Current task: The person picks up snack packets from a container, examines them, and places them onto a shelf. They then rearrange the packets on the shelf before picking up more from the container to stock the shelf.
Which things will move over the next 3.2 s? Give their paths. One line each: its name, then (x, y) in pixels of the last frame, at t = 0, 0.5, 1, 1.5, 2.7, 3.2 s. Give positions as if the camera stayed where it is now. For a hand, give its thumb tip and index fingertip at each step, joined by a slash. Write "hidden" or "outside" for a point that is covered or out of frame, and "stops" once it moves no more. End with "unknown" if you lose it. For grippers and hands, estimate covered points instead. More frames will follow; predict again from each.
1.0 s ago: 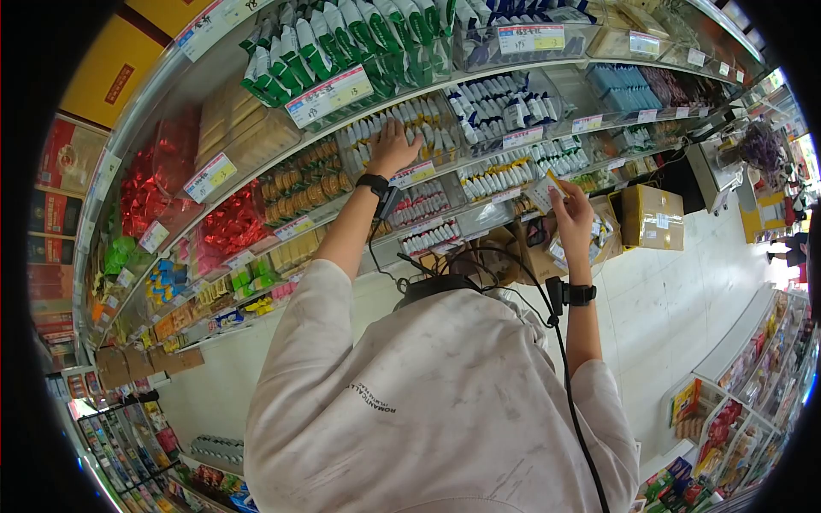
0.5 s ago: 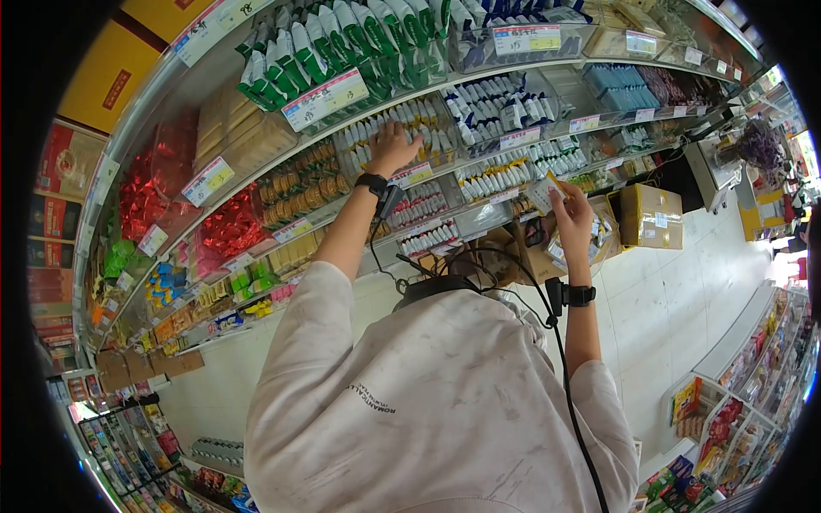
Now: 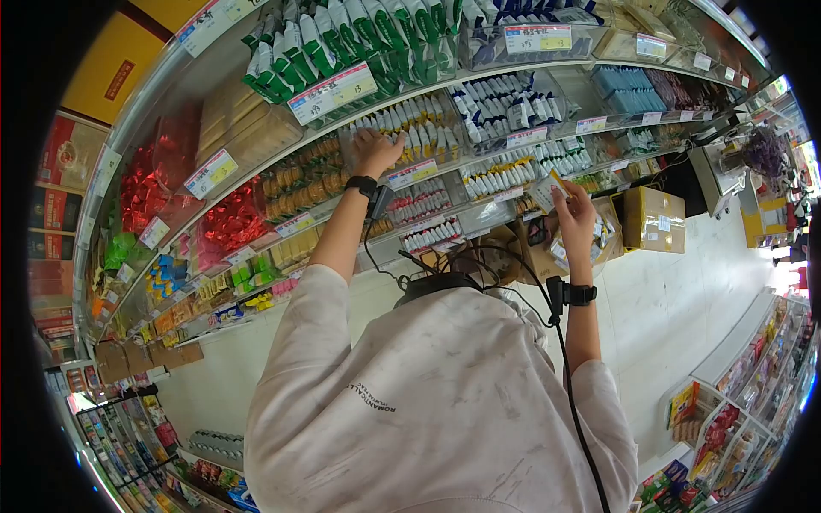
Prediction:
left hand: (402, 136)/(367, 128) (406, 138)/(379, 122) (414, 139)/(392, 119) (419, 139)/(395, 119) (444, 135)/(420, 113) (451, 137)/(431, 110)

